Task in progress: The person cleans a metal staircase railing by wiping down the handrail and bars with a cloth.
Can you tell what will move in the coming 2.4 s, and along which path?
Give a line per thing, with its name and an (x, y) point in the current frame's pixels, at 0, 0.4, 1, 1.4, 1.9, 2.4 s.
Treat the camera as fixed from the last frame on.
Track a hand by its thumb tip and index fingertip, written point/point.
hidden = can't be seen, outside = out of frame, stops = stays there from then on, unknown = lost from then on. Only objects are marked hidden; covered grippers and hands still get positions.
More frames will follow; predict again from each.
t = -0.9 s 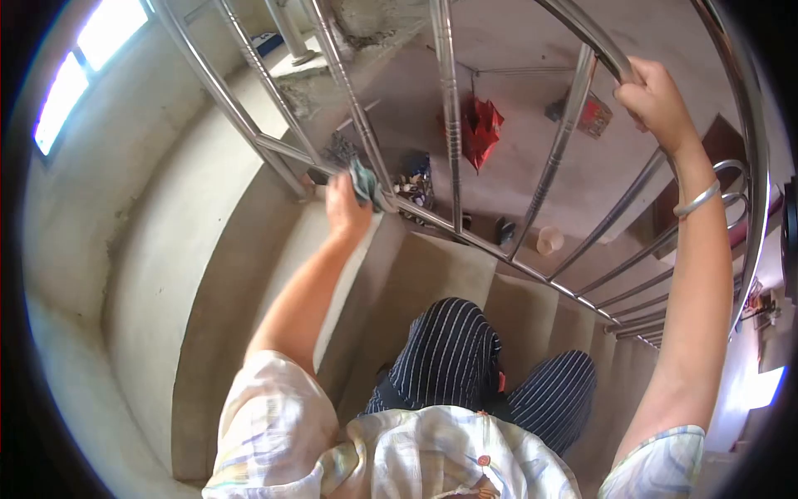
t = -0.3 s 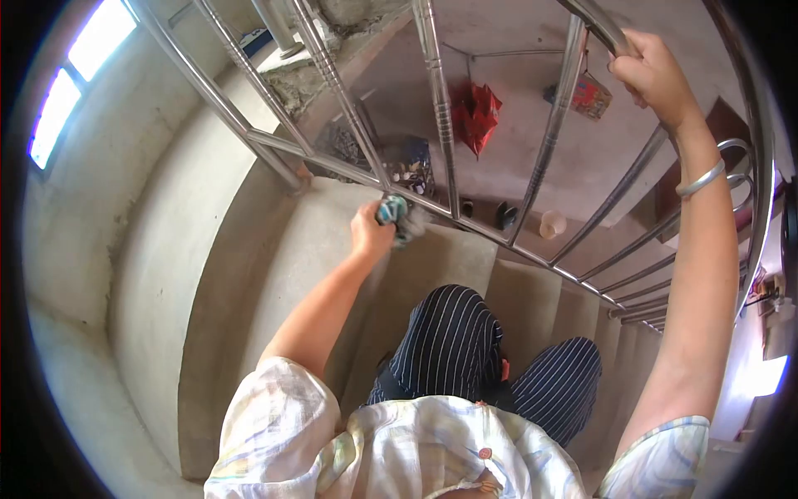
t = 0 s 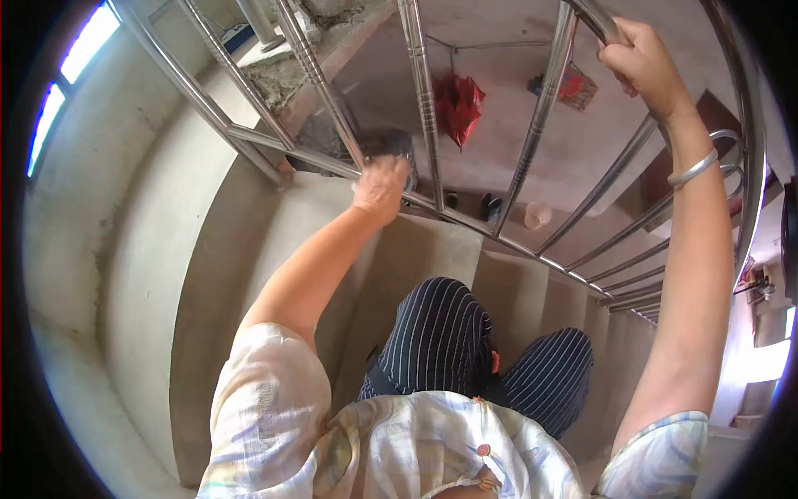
teal and white striped cloth: (407, 172) (417, 228) (433, 130) (484, 217) (519, 188) (514, 263)
left hand: (395, 180)/(402, 164) (424, 206)/(425, 187) (443, 126)/(424, 111) (482, 195)/(474, 183) (525, 193)/(513, 171) (511, 265)/(508, 250)

